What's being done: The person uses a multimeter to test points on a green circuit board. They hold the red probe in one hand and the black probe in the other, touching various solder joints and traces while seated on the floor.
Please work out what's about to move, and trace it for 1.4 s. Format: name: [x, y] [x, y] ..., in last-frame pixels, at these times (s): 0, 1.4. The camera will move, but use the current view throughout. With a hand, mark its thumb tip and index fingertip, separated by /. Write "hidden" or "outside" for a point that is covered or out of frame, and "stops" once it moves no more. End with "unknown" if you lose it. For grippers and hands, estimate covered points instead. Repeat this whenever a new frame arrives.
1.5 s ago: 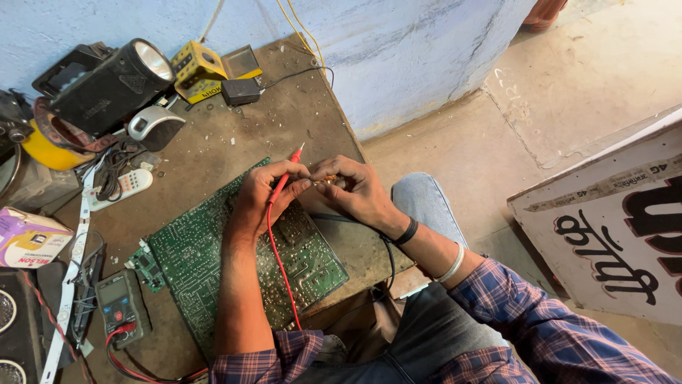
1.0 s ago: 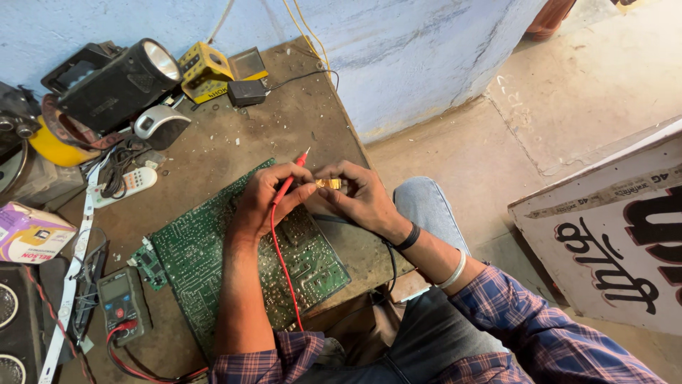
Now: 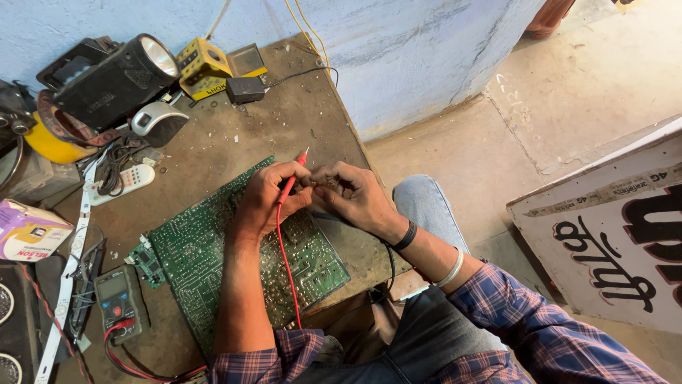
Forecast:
red multimeter probe: [292, 178] [284, 163]
small orange component: [328, 183] [336, 213]
left hand: [313, 194]/[305, 183] [307, 159]/[301, 157]
right hand: [322, 192]/[315, 180] [323, 220]/[322, 214]

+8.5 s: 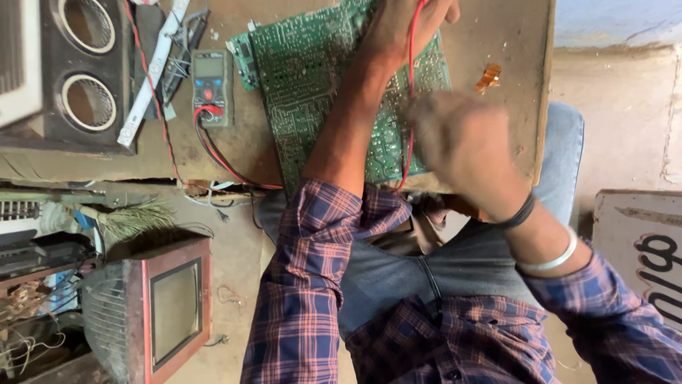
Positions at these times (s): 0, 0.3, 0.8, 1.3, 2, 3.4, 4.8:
black multimeter probe: hidden [470, 177] [470, 128] [470, 80] [498, 125] [480, 139] [493, 113]
left hand: outside/[446, 9] outside/[453, 2] outside outside outside stops
right hand: [414, 112]/[433, 118] [442, 162]/[444, 161] [406, 128]/[409, 120] [455, 93]/[463, 130] [470, 130]/[453, 128] [445, 128]/[440, 125] [466, 106]/[452, 117]

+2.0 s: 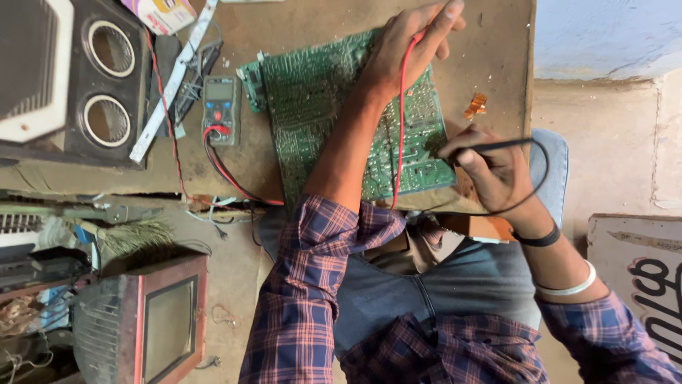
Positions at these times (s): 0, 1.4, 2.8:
black multimeter probe: [485, 148] [469, 160] [480, 137]
right hand: [459, 152]/[445, 150] [436, 150]/[432, 147] [455, 130]/[443, 140]

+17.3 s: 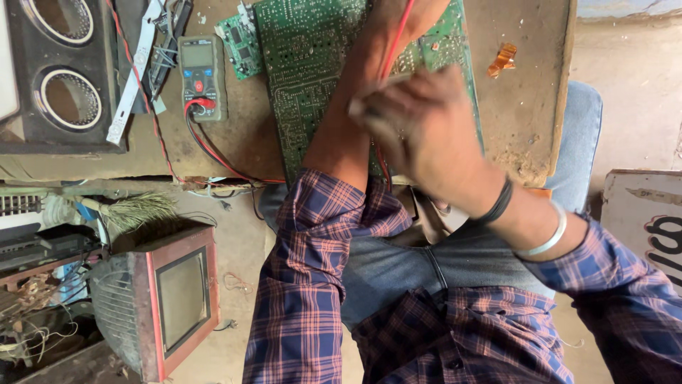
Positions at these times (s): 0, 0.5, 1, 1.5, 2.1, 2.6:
black multimeter probe: [382, 113] [460, 171] [503, 73] [503, 57] [496, 66] [449, 151]
right hand: [376, 121]/[379, 112] [443, 169]/[447, 161] [491, 75]/[484, 80] [480, 65]/[480, 71] [473, 72]/[474, 67] [423, 134]/[418, 127]

